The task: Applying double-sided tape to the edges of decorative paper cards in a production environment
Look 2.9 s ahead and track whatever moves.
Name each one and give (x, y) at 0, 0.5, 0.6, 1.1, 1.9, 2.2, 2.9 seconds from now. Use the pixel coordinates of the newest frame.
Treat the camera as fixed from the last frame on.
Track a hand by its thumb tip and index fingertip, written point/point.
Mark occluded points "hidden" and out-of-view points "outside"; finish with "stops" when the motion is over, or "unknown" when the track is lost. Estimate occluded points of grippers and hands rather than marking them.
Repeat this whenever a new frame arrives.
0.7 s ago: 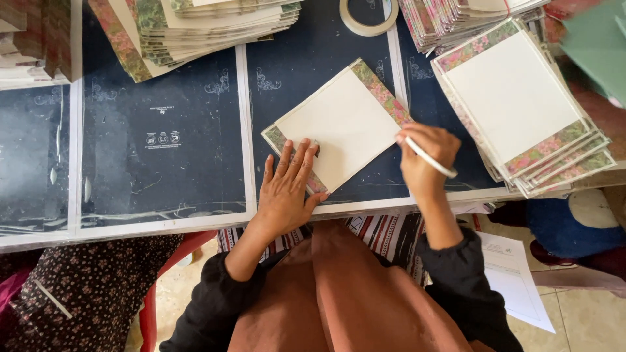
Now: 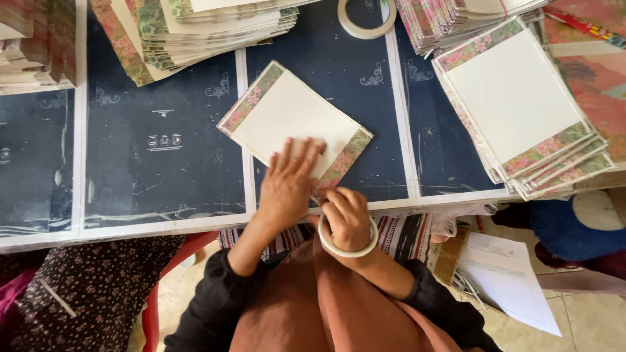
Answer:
white card with floral borders: (294, 130) (293, 132) (293, 132) (291, 130) (336, 141) (363, 154) (529, 100)
thin white double-sided tape roll: (347, 236) (363, 213) (363, 213) (400, 151) (356, 207) (402, 229) (537, 143)
left hand: (315, 181)/(322, 144) (316, 205)/(314, 152) (323, 201)/(316, 152) (326, 199)/(343, 155) (291, 143)/(270, 94) (320, 166)/(321, 106) (319, 162)/(304, 111)
right hand: (308, 215)/(322, 209) (331, 190)/(331, 191) (331, 188)/(330, 190) (372, 134)/(372, 134) (304, 229)/(312, 164) (354, 208)/(355, 179) (497, 126)/(507, 85)

